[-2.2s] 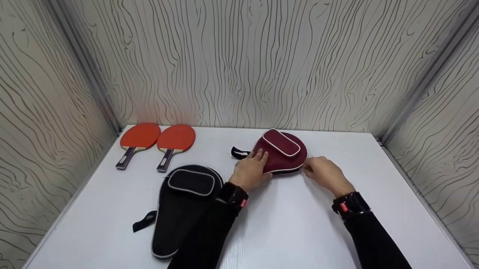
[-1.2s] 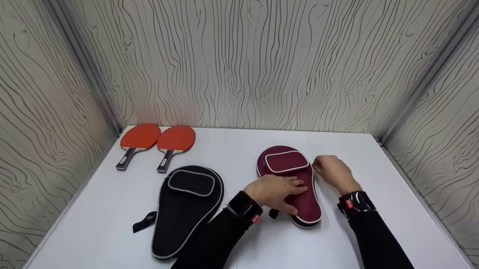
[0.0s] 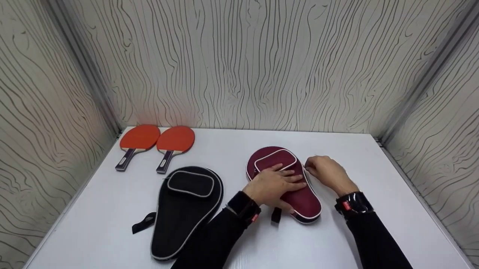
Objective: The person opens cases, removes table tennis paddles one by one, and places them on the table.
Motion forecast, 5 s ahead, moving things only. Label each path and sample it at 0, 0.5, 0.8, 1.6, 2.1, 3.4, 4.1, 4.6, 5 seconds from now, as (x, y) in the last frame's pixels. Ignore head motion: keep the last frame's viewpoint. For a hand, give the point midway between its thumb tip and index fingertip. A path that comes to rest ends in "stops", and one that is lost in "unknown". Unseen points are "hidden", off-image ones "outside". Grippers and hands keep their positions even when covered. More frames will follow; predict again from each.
maroon paddle case: (283, 180) (275, 175) (269, 171) (255, 163) (250, 157) (249, 157) (263, 170) (272, 176) (273, 182)
left hand: (305, 204) (298, 197) (293, 192) (281, 179) (275, 173) (275, 173) (283, 191) (283, 202) (280, 206)
right hand: (312, 175) (306, 178) (303, 179) (301, 181) (299, 183) (282, 197) (301, 180) (302, 189) (307, 194)

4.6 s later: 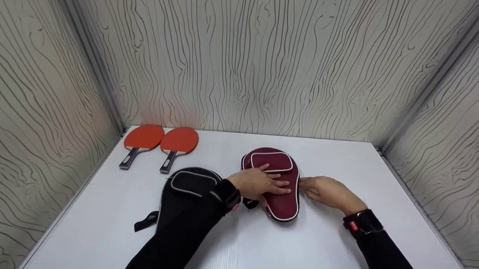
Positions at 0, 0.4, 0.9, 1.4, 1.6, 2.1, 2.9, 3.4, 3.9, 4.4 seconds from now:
maroon paddle case: (274, 180) (274, 186) (273, 186) (272, 186) (270, 182) (268, 183) (257, 188) (251, 190) stops
left hand: (284, 206) (281, 210) (290, 213) (284, 213) (281, 211) (268, 200) (250, 191) (245, 201) (243, 206) (243, 206)
right hand: (303, 194) (308, 200) (312, 201) (305, 197) (304, 197) (305, 198) (306, 197) (306, 196) (304, 195) (288, 204)

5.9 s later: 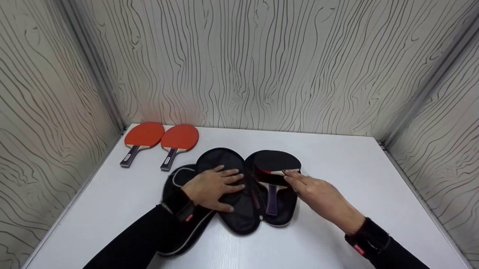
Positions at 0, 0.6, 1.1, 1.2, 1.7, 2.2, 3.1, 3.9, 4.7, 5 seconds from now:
black table tennis paddle: (278, 164) (286, 158) (307, 147) (311, 146) (332, 141) (350, 142) (361, 146) (360, 150) stops
right hand: (297, 189) (310, 182) (327, 170) (330, 168) (348, 161) (363, 159) (372, 163) (371, 175) (371, 175) (361, 171)

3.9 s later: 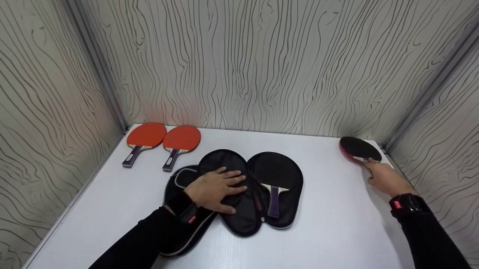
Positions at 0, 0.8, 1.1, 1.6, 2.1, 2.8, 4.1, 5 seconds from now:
black table tennis paddle: (276, 179) (276, 179) (276, 179) (276, 179) (276, 179) (276, 179) (276, 172) (282, 162)
right hand: (373, 178) (373, 178) (362, 174) (335, 175) (309, 187) (288, 208) (282, 207) (296, 180)

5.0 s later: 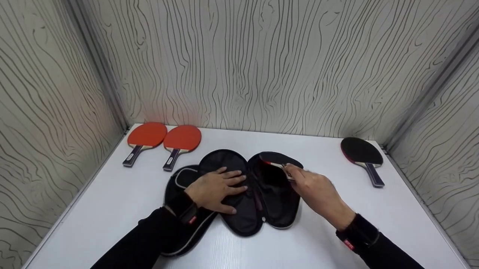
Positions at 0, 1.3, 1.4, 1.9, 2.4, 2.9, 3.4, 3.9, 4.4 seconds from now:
black table tennis paddle: (283, 162) (314, 151) (317, 151) (323, 153) stops
right hand: (296, 180) (328, 166) (330, 166) (334, 168) (334, 171) (335, 171) (333, 175) (331, 179) (308, 184)

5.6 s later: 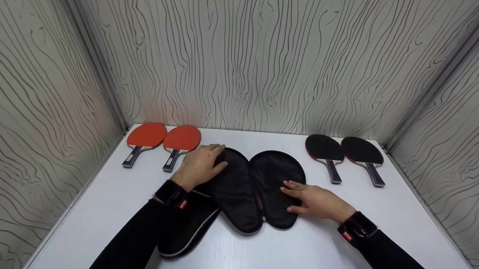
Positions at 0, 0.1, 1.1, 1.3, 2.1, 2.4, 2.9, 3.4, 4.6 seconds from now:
maroon paddle case: (255, 188) (255, 188) (258, 186) (261, 185) (272, 184) (274, 182) (278, 182) stops
left hand: (232, 161) (223, 158) (229, 155) (236, 151) (263, 157) (269, 164) (275, 166) (282, 170) (277, 179)
right hand: (290, 205) (290, 206) (291, 206) (291, 205) (291, 205) (291, 205) (299, 204) (315, 199) (285, 216)

